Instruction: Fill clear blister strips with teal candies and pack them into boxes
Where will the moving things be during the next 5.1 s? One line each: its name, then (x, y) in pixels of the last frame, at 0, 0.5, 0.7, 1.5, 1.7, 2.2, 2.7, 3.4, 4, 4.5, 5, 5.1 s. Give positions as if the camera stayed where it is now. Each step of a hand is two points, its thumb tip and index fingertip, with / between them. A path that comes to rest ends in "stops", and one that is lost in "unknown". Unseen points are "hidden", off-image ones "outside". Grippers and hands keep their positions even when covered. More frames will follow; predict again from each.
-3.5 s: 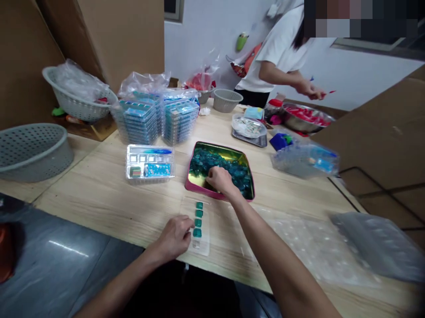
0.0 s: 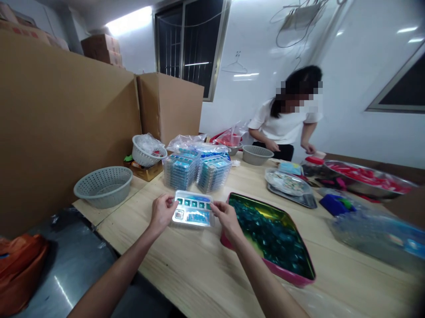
clear blister strip: (193, 208) (191, 210) (182, 249) (177, 256) stops
silver box tray with blue card: (193, 210) (192, 215) (182, 255) (177, 261) stops
clear blister strip: hidden hidden hidden outside outside outside (230, 288) (248, 317) stops
teal square candy: (187, 202) (182, 204) (171, 243) (165, 252) stops
teal square candy: (180, 201) (175, 202) (161, 243) (156, 254) stops
teal square candy: hidden hidden hidden hidden hidden hidden hidden (268, 296) (257, 286) (243, 280) stops
left hand: (176, 202)/(175, 200) (171, 203)/(165, 194) (161, 240)/(157, 225) (234, 314)/(236, 281) outside outside outside/(240, 293) (255, 298)/(261, 299) (253, 288)/(250, 286) (230, 272)/(235, 279) (231, 272)/(235, 284) (229, 272)/(235, 283)
right hand: (209, 204)/(209, 204) (211, 206)/(213, 206) (204, 238)/(206, 238) outside outside outside (295, 256)/(280, 248) (268, 302)/(266, 290) (259, 294)/(260, 286) (246, 280)/(248, 280) (253, 283)/(244, 285) (262, 273)/(252, 273)

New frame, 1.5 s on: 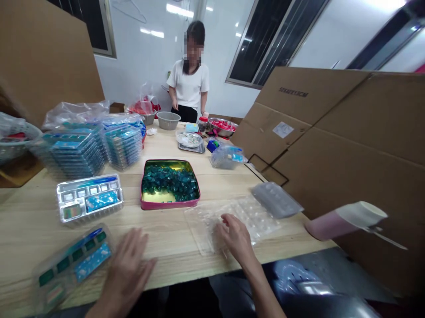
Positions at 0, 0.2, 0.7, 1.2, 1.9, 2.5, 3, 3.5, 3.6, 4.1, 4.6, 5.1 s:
clear blister strip: (207, 230) (209, 236) (180, 250) (146, 242) (148, 256) stops
teal square candy: hidden hidden hidden hidden (164, 231) (157, 230) (157, 228) (155, 230) (156, 228) (156, 228) (156, 228) hidden
teal square candy: hidden hidden hidden hidden hidden hidden hidden hidden hidden hidden (164, 211) (157, 227)
left hand: (148, 260)/(147, 235) (204, 257)/(206, 232) (166, 256)/(167, 253) (160, 266)/(154, 240) (159, 237)/(163, 235) (158, 231)/(156, 232) (149, 229)/(154, 231) (150, 228)/(155, 234) (148, 230)/(155, 233) (146, 231)/(153, 229) (156, 222)/(158, 218) (159, 229)/(159, 225)
right hand: (220, 223)/(218, 220) (222, 225)/(218, 222) (204, 217)/(203, 218) (190, 189)/(182, 189) (166, 234)/(167, 226) (160, 233)/(163, 226) (160, 226)/(162, 225) (165, 225)/(159, 231) (169, 214)/(163, 219) (178, 192)/(175, 194) (166, 213)/(170, 212) (159, 229)/(158, 224)

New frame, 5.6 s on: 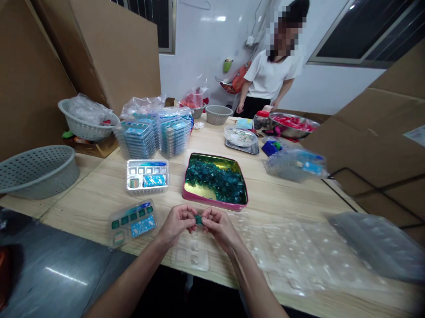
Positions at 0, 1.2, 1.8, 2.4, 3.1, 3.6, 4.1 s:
left hand: (198, 222)/(197, 215) (189, 222)/(195, 224) (187, 220)/(192, 218) (187, 214)/(192, 217) (198, 203)/(197, 205) (195, 206)/(192, 212) (202, 210)/(201, 206)
right hand: (201, 220)/(204, 218) (201, 217)/(192, 213) (204, 215)/(202, 212) (201, 217)/(194, 216) (210, 187)/(205, 189) (227, 180)/(224, 179) (222, 193)/(222, 194)

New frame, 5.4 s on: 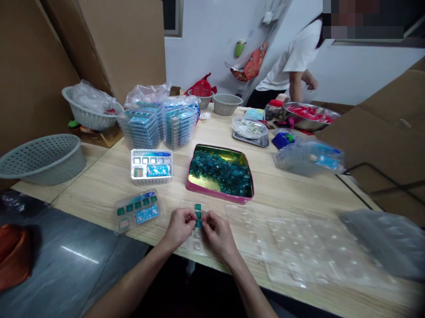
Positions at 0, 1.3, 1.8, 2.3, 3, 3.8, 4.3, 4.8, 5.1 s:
teal square candy: hidden (218, 191) (203, 220) (201, 225) (199, 228) stops
teal square candy: hidden hidden hidden hidden hidden (210, 213) (206, 225) (205, 232) (199, 238)
left hand: (194, 223)/(197, 221) (203, 210)/(203, 215) (202, 221)/(199, 221) (200, 225)/(200, 221) (198, 228)/(202, 233) (209, 217)/(211, 210) (206, 230)/(205, 229) (204, 235)/(203, 226) (194, 237)/(196, 229)
right hand: (203, 222)/(202, 224) (222, 194)/(222, 189) (210, 217)/(209, 212) (201, 223)/(205, 223) (224, 202)/(221, 204) (213, 214)/(213, 211) (206, 228)/(208, 223) (205, 229)/(207, 229) (201, 234)/(206, 235)

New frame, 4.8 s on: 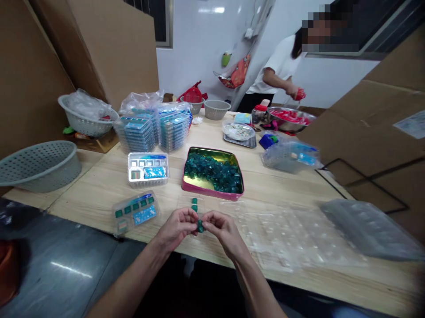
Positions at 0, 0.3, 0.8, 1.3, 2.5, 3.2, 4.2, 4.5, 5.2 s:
clear blister strip: (191, 223) (191, 223) (191, 223) (193, 235) (152, 166) (145, 187) (114, 197) (104, 200) (104, 200)
silver box tray with blue card: (148, 168) (148, 168) (148, 168) (148, 168) (148, 168) (142, 190) (113, 201) (105, 203) (105, 203)
clear blister strip: hidden hidden hidden hidden hidden hidden (240, 223) (216, 225) (196, 223)
teal square candy: (194, 201) (194, 201) (194, 201) (199, 220) (166, 161) (157, 180) hidden hidden hidden
teal square candy: (194, 208) (194, 208) (194, 208) (195, 228) (159, 161) (148, 181) hidden hidden hidden
teal square candy: (194, 216) (194, 216) (194, 216) (192, 236) (152, 161) (138, 183) hidden hidden hidden
teal square candy: (193, 225) (193, 225) (193, 225) hidden (143, 161) (125, 185) hidden hidden hidden
teal square candy: (201, 226) (195, 233) (192, 235) hidden (135, 161) (115, 188) hidden hidden hidden
left hand: (199, 229)/(199, 221) (191, 233)/(193, 225) (185, 236)/(194, 234) (193, 260)/(195, 252) (133, 161)/(132, 160) (115, 187)/(112, 181) unknown
right hand: (201, 223)/(202, 224) (197, 229)/(202, 230) (203, 229)/(197, 233) (201, 226)/(195, 214) (163, 160)/(166, 162) (156, 180)/(162, 178) (240, 225)/(238, 217) (218, 233)/(215, 221) (273, 237)/(267, 223)

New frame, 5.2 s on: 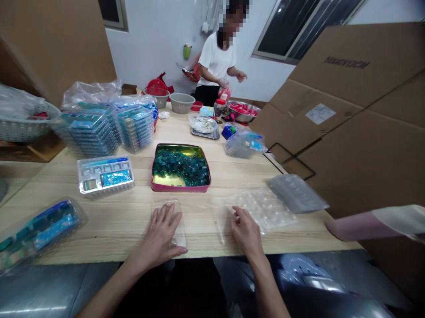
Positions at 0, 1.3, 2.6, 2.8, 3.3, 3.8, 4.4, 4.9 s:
clear blister strip: (168, 225) (155, 245) (156, 227) stops
clear blister strip: (228, 221) (228, 221) (228, 221) (228, 221) (228, 221) (217, 222) (186, 216) (186, 216)
left hand: (184, 250)/(183, 215) (170, 281)/(170, 231) (164, 236)/(172, 224) (164, 236)/(172, 224) (166, 249)/(170, 217) (166, 252)/(171, 215) (167, 234)/(172, 215) (173, 216)/(177, 207)
right hand: (236, 219)/(231, 208) (174, 197)/(171, 199) (200, 150)/(195, 148) (197, 150)/(193, 150) (224, 178)/(224, 179) (223, 217)/(222, 220) (185, 178)/(181, 182) (188, 181)/(183, 181)

